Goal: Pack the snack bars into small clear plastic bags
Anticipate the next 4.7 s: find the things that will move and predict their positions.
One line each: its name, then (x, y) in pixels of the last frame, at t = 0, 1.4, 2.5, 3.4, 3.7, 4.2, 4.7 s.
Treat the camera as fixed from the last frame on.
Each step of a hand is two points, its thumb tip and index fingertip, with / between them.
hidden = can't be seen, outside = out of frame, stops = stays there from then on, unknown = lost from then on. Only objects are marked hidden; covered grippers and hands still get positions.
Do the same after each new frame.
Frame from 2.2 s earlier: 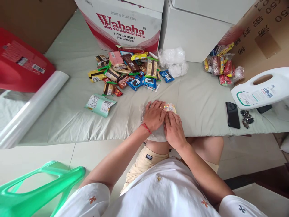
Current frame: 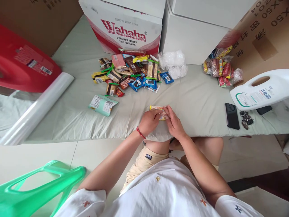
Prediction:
yellow snack packets wrapped in clear plastic: (160, 113) (161, 112) (156, 114) (216, 84) (225, 68) stops
left hand: (158, 114)/(164, 113) (163, 118)/(165, 108) (163, 115)/(163, 109) (129, 124)/(128, 120) (137, 125)/(139, 123) (122, 120)/(124, 119) (157, 96)/(159, 97)
right hand: (166, 118)/(168, 104) (167, 114)/(164, 106) (161, 115)/(159, 117) (224, 77)/(219, 87) (210, 85)/(210, 90) (196, 106)/(195, 107) (194, 102)/(193, 104)

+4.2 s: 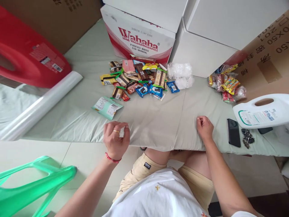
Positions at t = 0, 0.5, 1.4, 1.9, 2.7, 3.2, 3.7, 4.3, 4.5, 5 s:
clear plastic wrap: hidden hidden (178, 82) (167, 100) (171, 99) (168, 102) (165, 100) (169, 95) (166, 98) (167, 93)
left hand: (125, 127)/(128, 125) (162, 105)/(163, 106) (165, 99)/(165, 99) (170, 104)/(166, 102) (161, 94)/(157, 95) (164, 96)/(157, 95) unknown
right hand: (199, 119)/(198, 119) (197, 114)/(196, 116) (179, 86)/(180, 88) (168, 103)/(169, 106) (177, 99)/(173, 101) (174, 100)/(174, 103) (164, 107)/(165, 103) (176, 100)/(178, 100) (172, 102)/(173, 101) (177, 98)/(178, 100)

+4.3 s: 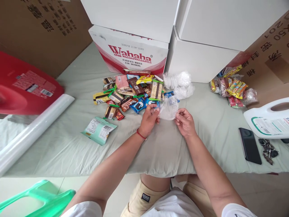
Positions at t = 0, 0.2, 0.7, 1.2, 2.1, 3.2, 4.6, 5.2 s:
clear plastic wrap: (168, 109) (165, 113) (166, 107) (166, 110) (165, 118) (183, 125) (181, 122) (177, 127)
left hand: (161, 109)/(157, 107) (162, 110)/(158, 111) (155, 106)/(152, 108) (162, 115)/(160, 113) (158, 109)/(156, 113) (157, 107)/(156, 114) (162, 114)/(158, 116) (157, 110)/(155, 111)
right hand: (176, 115)/(178, 113) (171, 117)/(174, 115) (177, 112)/(179, 113) (172, 106)/(173, 111) (178, 117)/(177, 117) (207, 128)/(210, 130) (204, 134)/(206, 135) (221, 133)/(221, 129)

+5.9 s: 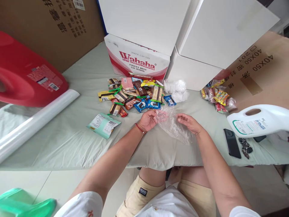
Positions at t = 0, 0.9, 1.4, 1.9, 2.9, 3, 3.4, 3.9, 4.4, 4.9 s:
clear plastic wrap: (174, 125) (174, 109) (166, 123) (171, 126) (180, 129) (180, 129) (180, 131) (180, 130) (178, 131) (177, 136)
left hand: (157, 115)/(162, 113) (163, 110)/(159, 117) (167, 118)/(164, 121) (158, 109)/(156, 114) (169, 129)/(171, 129) (170, 127)/(173, 125) (164, 119)/(165, 114) (158, 112)/(163, 114) (159, 117)/(161, 118) (169, 126)/(170, 121)
right hand: (178, 119)/(176, 117) (179, 122)/(177, 123) (167, 131)/(164, 125) (186, 125)/(186, 127) (185, 113)/(183, 113) (183, 113)/(182, 114) (201, 114)/(201, 113) (162, 131)/(161, 129) (166, 145)/(161, 144) (152, 163)/(147, 160)

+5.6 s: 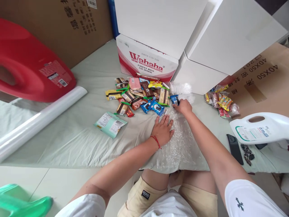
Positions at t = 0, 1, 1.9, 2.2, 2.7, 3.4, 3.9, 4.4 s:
small blue snack packet: (174, 99) hidden (178, 133) (183, 136) stops
small blue snack packet: (157, 108) (153, 105) (172, 132) stops
left hand: (174, 130)/(173, 121) (173, 129)/(174, 119) (169, 125)/(171, 117) (166, 125)/(170, 117) (166, 121)/(161, 108) (161, 130)/(169, 130) (172, 133)/(168, 110) (158, 143)/(163, 141)
right hand: (172, 104)/(179, 103) (153, 110)/(157, 104) (176, 140)/(177, 129) (183, 117)/(184, 109) (189, 119)/(188, 117) (193, 142)/(189, 138) (192, 148)/(187, 151) (191, 151)/(187, 147)

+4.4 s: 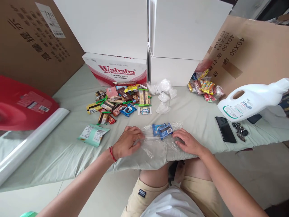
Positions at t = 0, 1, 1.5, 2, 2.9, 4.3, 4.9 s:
clear plastic wrap: (160, 137) (159, 138) (154, 133) (152, 126) (160, 129) (150, 128) (148, 125)
small blue snack packet: (166, 131) (163, 127) (160, 126) (161, 127) (165, 131) (157, 126) (156, 124)
small blue snack packet: (158, 129) (156, 126) (154, 126) (154, 125) (155, 124) (152, 123) (149, 123)
left hand: (141, 141)/(146, 138) (151, 138)/(160, 136) (154, 148)/(156, 135) (142, 129)/(144, 123) (158, 131)/(163, 127) (151, 128)/(158, 123) (144, 126)/(134, 118)
right hand: (177, 141)/(171, 138) (170, 127)/(167, 128) (163, 121)/(162, 123) (163, 121)/(162, 123) (168, 130)/(172, 131) (156, 138)/(152, 130) (150, 139)/(149, 128)

